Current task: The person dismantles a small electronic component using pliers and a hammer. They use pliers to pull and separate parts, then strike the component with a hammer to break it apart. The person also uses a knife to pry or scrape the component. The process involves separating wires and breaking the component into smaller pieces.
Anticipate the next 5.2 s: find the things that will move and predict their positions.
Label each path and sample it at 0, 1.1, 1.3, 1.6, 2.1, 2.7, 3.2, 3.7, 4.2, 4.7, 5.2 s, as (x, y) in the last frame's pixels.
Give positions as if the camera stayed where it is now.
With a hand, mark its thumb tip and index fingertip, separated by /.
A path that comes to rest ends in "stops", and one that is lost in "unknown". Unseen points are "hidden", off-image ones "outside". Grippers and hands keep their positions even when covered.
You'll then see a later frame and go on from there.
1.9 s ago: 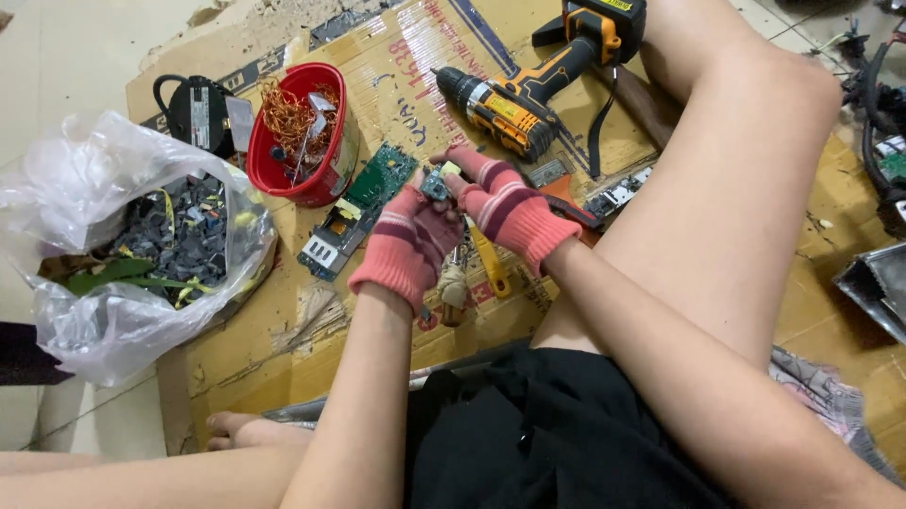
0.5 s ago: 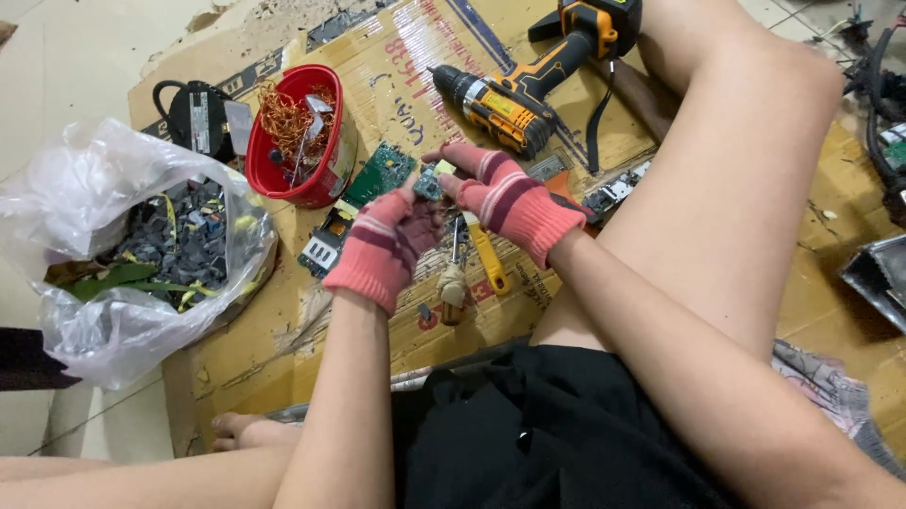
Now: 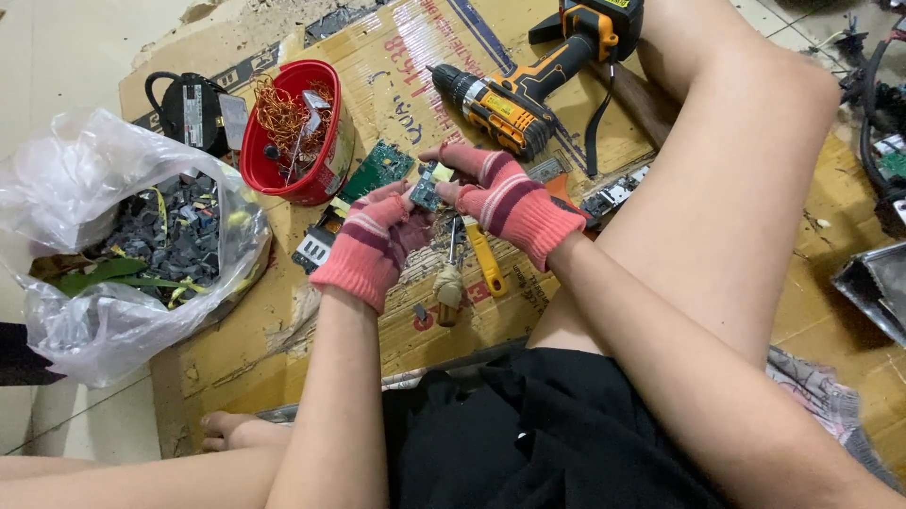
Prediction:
small circuit board with yellow transformer: (430, 187) (438, 184) (445, 182) (445, 171) (450, 174) (451, 173) (451, 174) (448, 171) (438, 186) (463, 185) (461, 164)
left hand: (406, 193)/(409, 186) (401, 166)/(419, 181) (417, 178)/(421, 189) (427, 183)/(431, 193) (437, 190)/(431, 196) (440, 197)/(433, 198) (445, 203)/(449, 201) (418, 172)/(446, 183) (410, 183)/(432, 198) (449, 179)/(433, 183) (427, 165)/(423, 173)
right hand: (432, 186)/(418, 154) (437, 183)/(438, 153) (439, 180)/(443, 152) (437, 164)/(444, 148) (455, 167)/(453, 157) (451, 165)/(455, 152) (453, 165)/(453, 154) (443, 170)/(445, 133) (454, 174)/(460, 176) (463, 159)/(466, 167) (485, 150)/(498, 153)

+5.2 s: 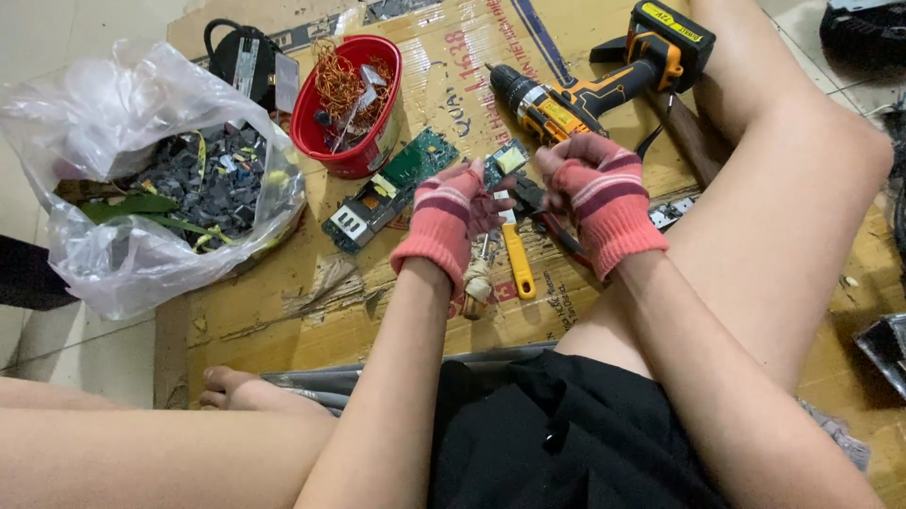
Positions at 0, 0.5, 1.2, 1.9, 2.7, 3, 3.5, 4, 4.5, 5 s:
small circuit board with yellow transformer: (504, 163) (521, 157) (535, 150) (421, 177) (426, 187) (430, 185) (432, 183) (424, 176) (446, 170) (439, 165)
hammer with wooden handle: (682, 124) (682, 124) (682, 124) (682, 124) (682, 124) (664, 106) (664, 105) (744, 36) (501, 149) (505, 162)
left hand: (474, 157)/(463, 166) (501, 155)/(493, 155) (500, 157)/(504, 157) (419, 197)/(408, 191) (415, 204)/(414, 198) (407, 191)/(408, 188) (405, 176)/(411, 176) (410, 178)/(418, 177) (418, 185)/(419, 182) (423, 174)/(423, 175)
right hand: (541, 151)/(551, 157) (537, 134)/(536, 148) (562, 129)/(549, 137) (558, 173)/(552, 172) (685, 20)/(679, 19) outside outside (761, 1)/(715, 30) (533, 201)/(527, 172) (547, 213)/(517, 165)

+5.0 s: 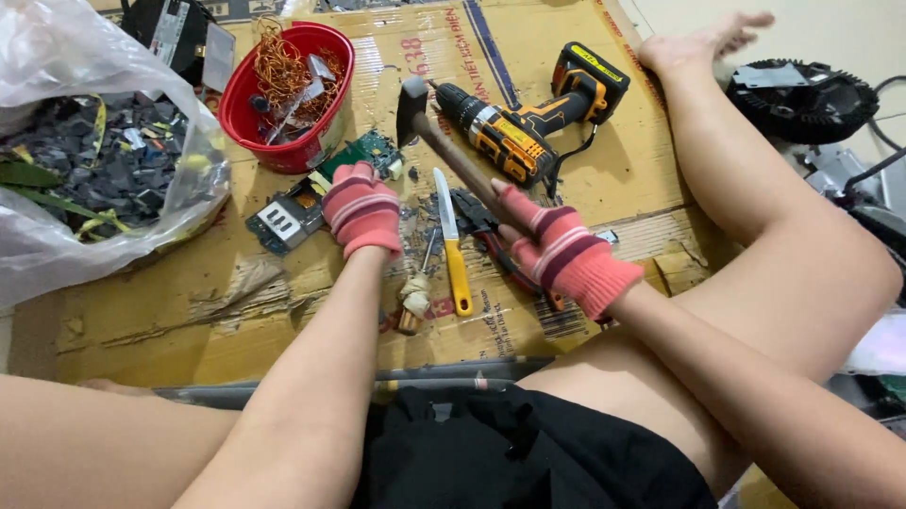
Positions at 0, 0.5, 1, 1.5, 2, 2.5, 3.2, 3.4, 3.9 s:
hammer with wooden handle: (474, 181) (467, 185) (486, 137) (477, 129) (476, 136) (482, 129) (493, 176) (481, 190) (454, 213)
right hand: (506, 238)/(483, 186) (507, 218)/(486, 193) (512, 189)/(503, 185) (504, 214)/(495, 188) (496, 204)/(487, 174) (513, 202)/(499, 134) (488, 219)/(486, 208) (478, 227)/(484, 202) (477, 259)/(456, 198)

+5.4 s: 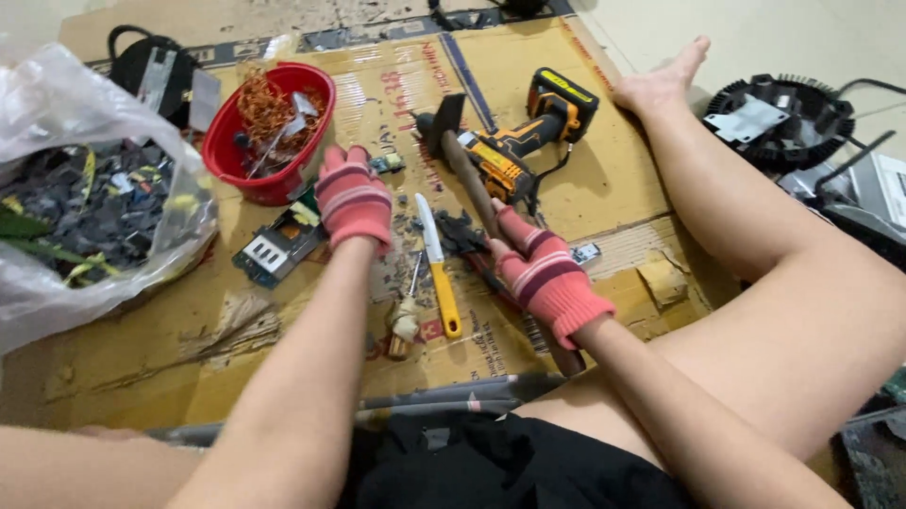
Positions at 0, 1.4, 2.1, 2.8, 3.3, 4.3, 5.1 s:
small circuit board with yellow transformer: (385, 164) (391, 200) (385, 198) (374, 206) (375, 207) (373, 194) (387, 195)
hammer with wooden handle: (490, 219) (498, 253) (489, 249) (480, 246) (474, 242) (449, 216) (440, 231)
left hand: (370, 178)/(363, 166) (391, 201)/(376, 184) (382, 213)/(369, 192) (362, 222)/(347, 208) (365, 215)/(350, 213) (364, 208)/(352, 210) (372, 209)/(362, 209)
right hand: (487, 244)/(490, 203) (494, 243)/(500, 224) (486, 241)/(494, 215) (477, 247)/(485, 217) (455, 256)/(472, 214) (437, 257)/(451, 207) (446, 268)/(437, 228)

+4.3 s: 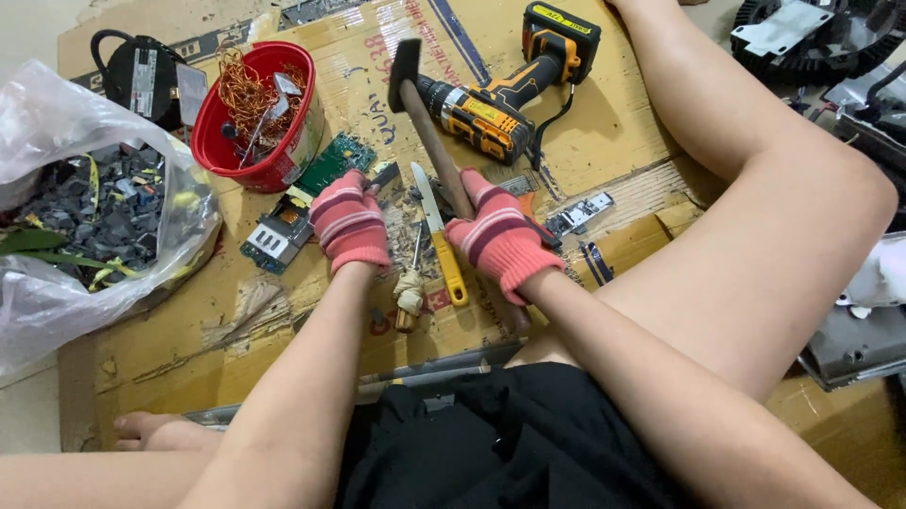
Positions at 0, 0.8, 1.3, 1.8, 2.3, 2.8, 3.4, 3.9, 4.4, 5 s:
small circuit board with yellow transformer: (384, 174) (399, 173) (403, 178) (403, 181) (398, 169) (409, 188) (420, 175) (424, 178) (412, 171) (392, 154)
hammer with wooden handle: (452, 184) (442, 200) (452, 214) (433, 100) (432, 105) (444, 96) (492, 182) (499, 182) (486, 183) (476, 192)
left hand: (378, 189)/(366, 192) (386, 188)/(377, 190) (394, 184)/(385, 185) (391, 183)/(382, 182) (375, 182)/(374, 170) (392, 188)/(385, 175) (414, 179)/(409, 166) (388, 188)/(408, 161) (399, 178)/(403, 170) (372, 156)/(380, 157)
right hand: (442, 226)/(455, 175) (452, 235)/(440, 197) (466, 244)/(442, 203) (436, 140)/(424, 111) (437, 156)/(418, 88) (447, 137)/(436, 83) (491, 208)/(497, 164) (491, 206)/(499, 165) (487, 208)/(491, 167) (479, 216)/(481, 179)

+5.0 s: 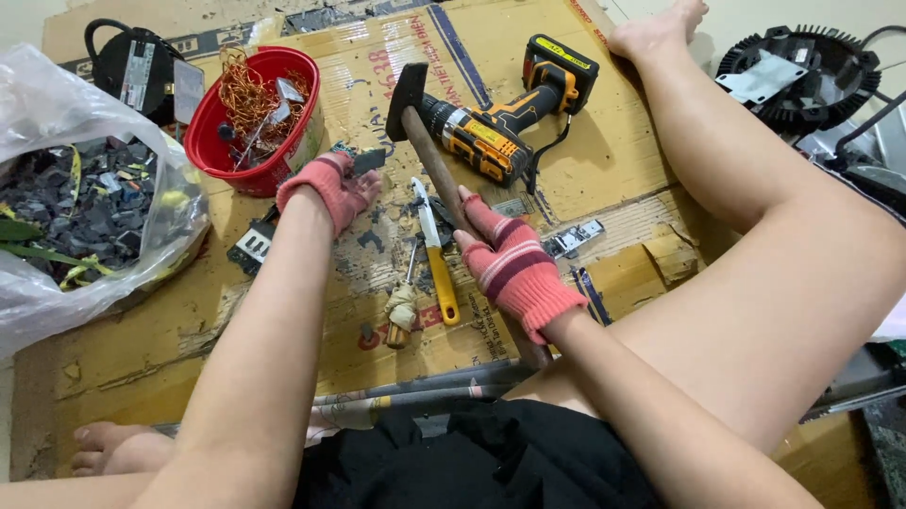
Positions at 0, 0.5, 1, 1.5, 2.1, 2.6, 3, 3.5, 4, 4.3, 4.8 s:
small circuit board with yellow transformer: (367, 161) (395, 180) (385, 186) (383, 170) (386, 172) (402, 178) (362, 183) stops
hammer with wooden handle: (457, 209) (460, 204) (438, 229) (447, 208) (485, 200) (485, 213) (476, 211) (436, 160) (462, 212) (444, 116) (460, 146)
left hand: (345, 162)/(353, 163) (365, 184)/(363, 180) (376, 186)/(370, 182) (373, 182)/(370, 183) (382, 180)/(377, 168) (402, 178)/(395, 173) (355, 162)/(352, 163) (326, 168)/(326, 171) (282, 160)/(282, 163) (300, 168)/(306, 175) (314, 171)/(323, 187)
right hand: (460, 235)/(462, 196) (457, 233)/(461, 190) (446, 248)/(441, 216) (469, 209)/(458, 173) (478, 222)/(487, 177) (482, 235)/(490, 191) (472, 235)/(480, 190) (434, 174)/(423, 142) (456, 224)/(453, 192) (440, 136)/(434, 112) (455, 176)/(447, 135)

